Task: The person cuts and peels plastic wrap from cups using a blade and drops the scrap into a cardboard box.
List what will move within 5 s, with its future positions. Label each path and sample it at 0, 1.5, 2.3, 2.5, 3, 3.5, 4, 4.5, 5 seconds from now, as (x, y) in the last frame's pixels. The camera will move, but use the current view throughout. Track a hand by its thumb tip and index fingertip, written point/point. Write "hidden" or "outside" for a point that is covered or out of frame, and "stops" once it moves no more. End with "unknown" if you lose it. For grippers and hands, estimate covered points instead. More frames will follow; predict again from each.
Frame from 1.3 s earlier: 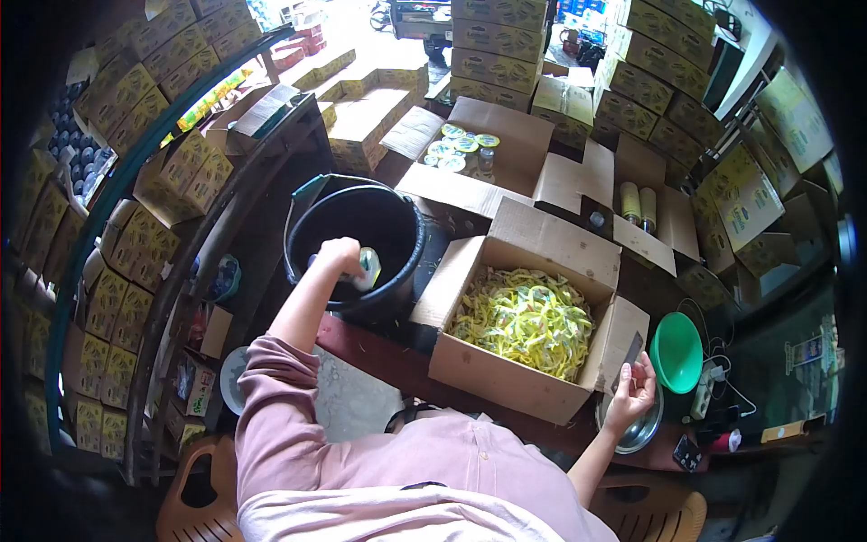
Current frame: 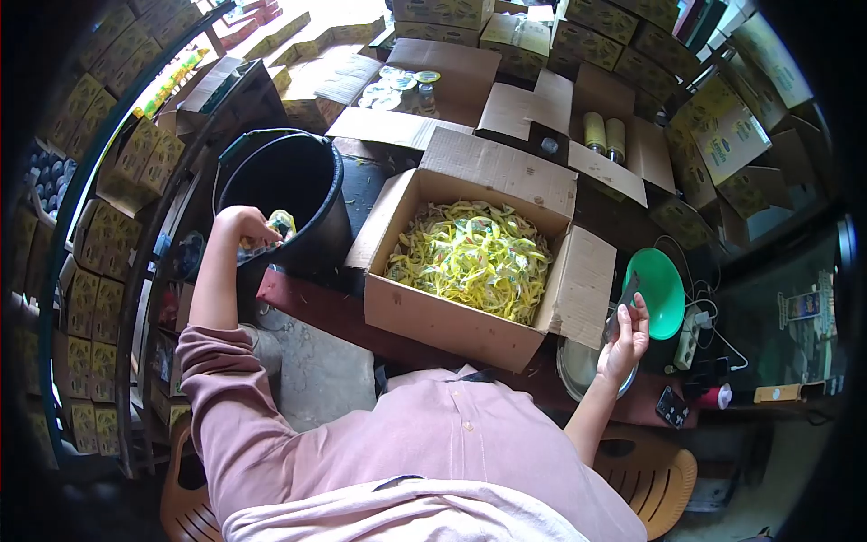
clear plastic cup with yellow rim: (268, 233) (402, 225) (365, 197) (367, 197) (367, 196) (365, 199) (374, 210) (373, 226) (376, 239)
small metal blade: (629, 294) (435, 220) (386, 194) (392, 192) (377, 189) (378, 193) (389, 190) (397, 190) (406, 189)
yellow printed lid film: (282, 224) (414, 216) (378, 190) (381, 190) (380, 189) (378, 191) (386, 190) (393, 194) (403, 192)
left hand: (276, 244)/(265, 241) (416, 255)/(401, 199) (366, 223)/(362, 164) (370, 224)/(366, 165) (370, 221)/(363, 170) (370, 227)/(362, 172) (385, 237)/(385, 184) (386, 244)/(400, 202) (373, 240)/(419, 214)
right hand: (622, 309)/(635, 296) (469, 233)/(450, 207) (426, 203)/(401, 163) (425, 199)/(400, 161) (411, 192)/(394, 148) (418, 199)/(394, 163) (417, 193)/(402, 162) (427, 194)/(412, 159) (426, 191)/(414, 157)

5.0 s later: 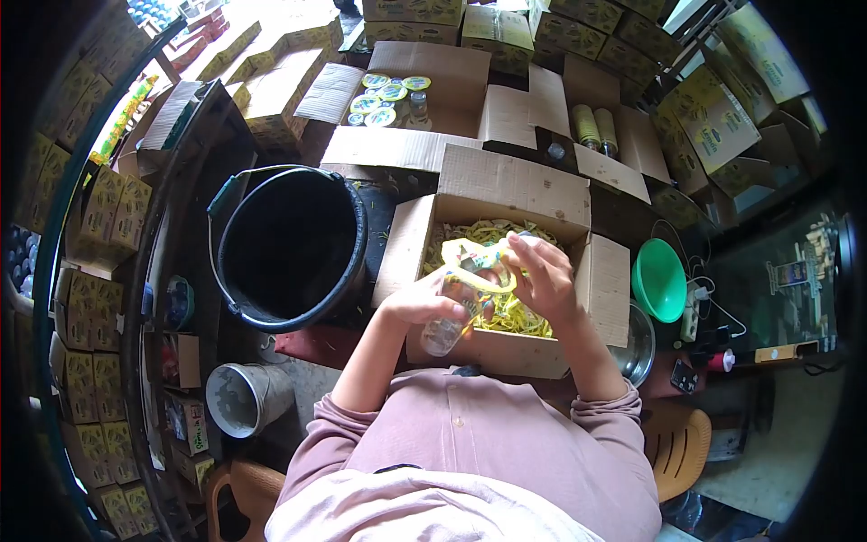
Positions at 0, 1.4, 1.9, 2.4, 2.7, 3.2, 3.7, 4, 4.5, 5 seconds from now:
clear plastic cup with yellow rim: (454, 309) (463, 289) (468, 250) (475, 261) (467, 289) (451, 316) (447, 315) (460, 300) (473, 265) (465, 256)
small metal blade: (493, 260) (501, 250) (496, 239) (498, 251) (499, 254) (500, 260) (495, 264) (505, 259) (517, 251) (539, 252)
yellow printed lid film: (482, 259) (487, 250) (483, 238) (488, 251) (486, 258) (499, 256) (506, 236) (493, 244) hidden hidden
left hand: (458, 315)/(489, 272) (479, 300)/(489, 246) (486, 275)/(471, 229) (486, 289)/(482, 250) (480, 303)/(491, 261) (465, 316)/(497, 298) (441, 321)/(490, 311) (440, 342)/(489, 307) (476, 316)/(492, 245) (476, 300)/(463, 218)
right hand: (507, 255)/(509, 230) (515, 256)/(508, 233) (526, 247)/(514, 216) (517, 258)/(507, 231) (513, 265)/(504, 241) (505, 270)/(502, 249) (514, 259)/(504, 251) (501, 265)/(497, 223) (522, 269)/(520, 244) (529, 267)/(540, 257)

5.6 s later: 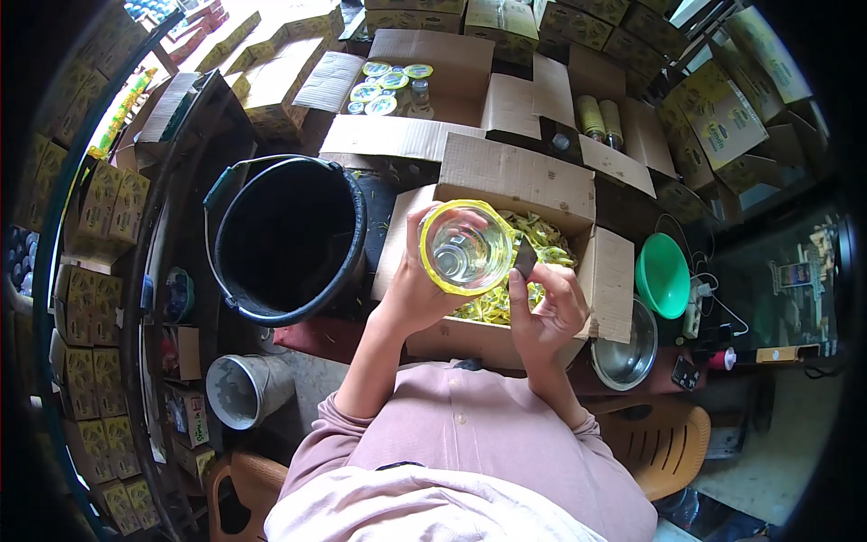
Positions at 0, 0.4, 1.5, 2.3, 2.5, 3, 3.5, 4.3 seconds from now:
clear plastic cup with yellow rim: (466, 248) (471, 247) (482, 259) (484, 269) (484, 272) (479, 272) (487, 288) (467, 269)
left hand: (497, 285)/(456, 208) (505, 297)/(445, 205) (510, 309)/(466, 219) (501, 319)/(472, 223) (500, 322)/(474, 226) (493, 324)/(477, 226) (487, 338)/(488, 245) (496, 310)/(467, 243)

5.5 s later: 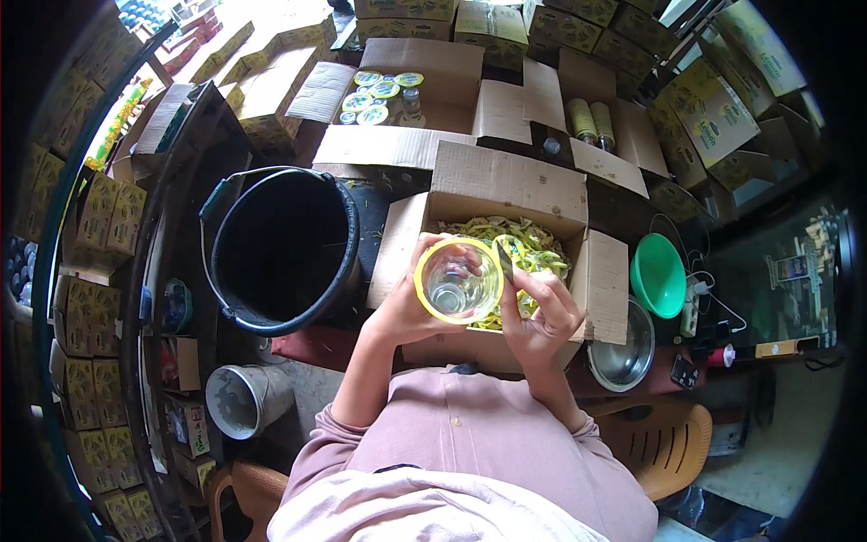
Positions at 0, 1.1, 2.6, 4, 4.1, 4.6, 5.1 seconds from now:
left hand: (476, 326)/(465, 246) (488, 320)/(470, 247) (492, 303)/(457, 235) (490, 303)/(461, 242) (488, 301)/(460, 241) (485, 319)/(475, 252) (495, 314)/(470, 244)

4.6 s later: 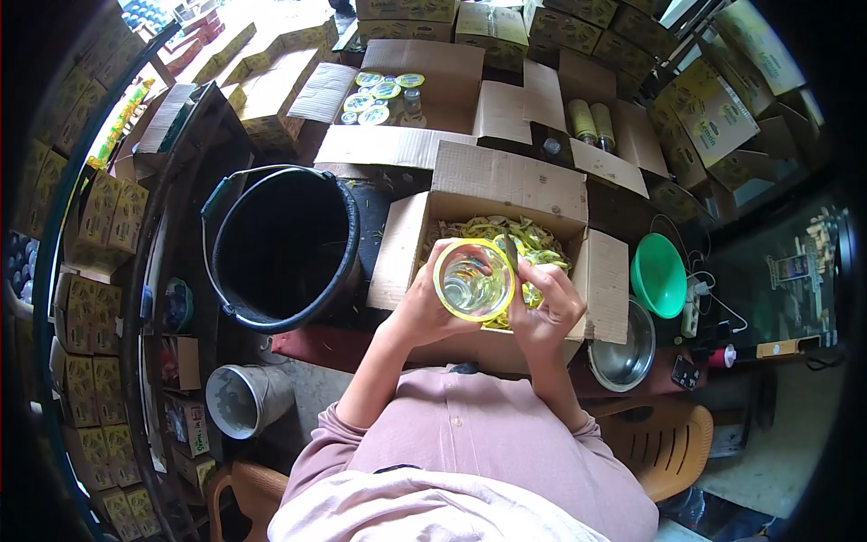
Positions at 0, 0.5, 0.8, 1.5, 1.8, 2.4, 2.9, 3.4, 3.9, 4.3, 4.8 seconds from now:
clear plastic cup with yellow rim: (473, 280) (464, 274) (465, 271) (468, 283) (462, 260) (474, 280) (458, 269) (456, 269) (464, 273) (468, 281) (460, 265)
small metal blade: (511, 253) (506, 253) (508, 258) (503, 254) (507, 256) (517, 255) (509, 264) (502, 272) (510, 261) (516, 256) (507, 267)
left hand: (484, 315)/(474, 248) (494, 309)/(469, 240) (487, 305)/(463, 238) (476, 323)/(476, 248) (479, 293)/(462, 228) (492, 316)/(485, 250) (484, 301)/(468, 237) (480, 307)/(466, 237) (490, 310)/(474, 239) (485, 321)/(480, 251) (488, 304)/(465, 232)
right hand: (513, 275)/(517, 259) (508, 273)/(512, 257) (507, 277)/(526, 246) (507, 277)/(535, 242) (505, 278)/(538, 248) (513, 278)/(550, 244) (506, 286)/(537, 258) (497, 294)/(534, 268) (502, 286)/(534, 264) (513, 280)/(547, 251) (502, 290)/(532, 270)

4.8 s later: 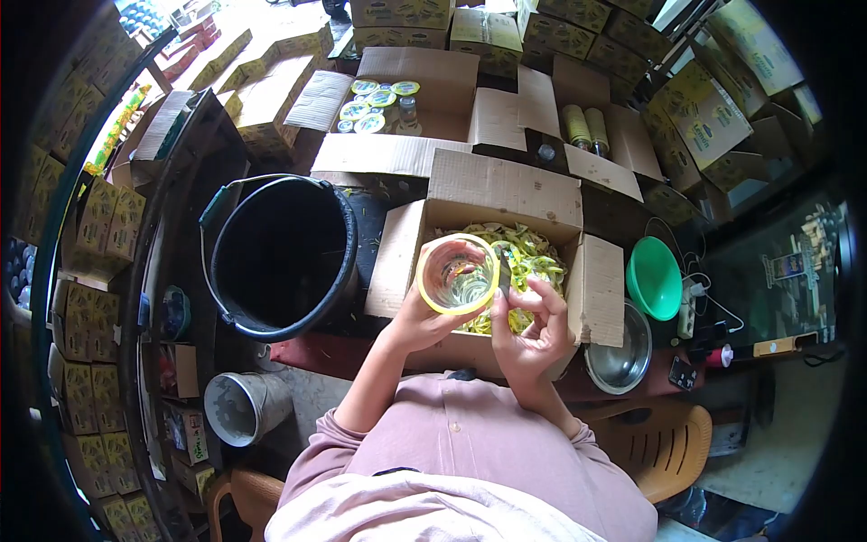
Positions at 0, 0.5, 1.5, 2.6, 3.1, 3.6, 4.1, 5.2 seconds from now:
clear plastic cup with yellow rim: (458, 274) (466, 282) (463, 303) (461, 291) (461, 291) (462, 291) (457, 289) (464, 282)
left hand: (485, 311)/(462, 242) (485, 318)/(473, 252) (470, 343)/(479, 272) (476, 331)/(463, 253) (472, 331)/(466, 254) (468, 327)/(468, 254) (477, 327)/(465, 253) (491, 319)/(468, 246)
right hand: (499, 298)/(528, 278) (504, 292)/(537, 267) (500, 300)/(531, 274) (503, 301)/(538, 279) (499, 300)/(530, 277) (506, 294)/(542, 266) (496, 301)/(527, 277) (504, 299)/(538, 279)

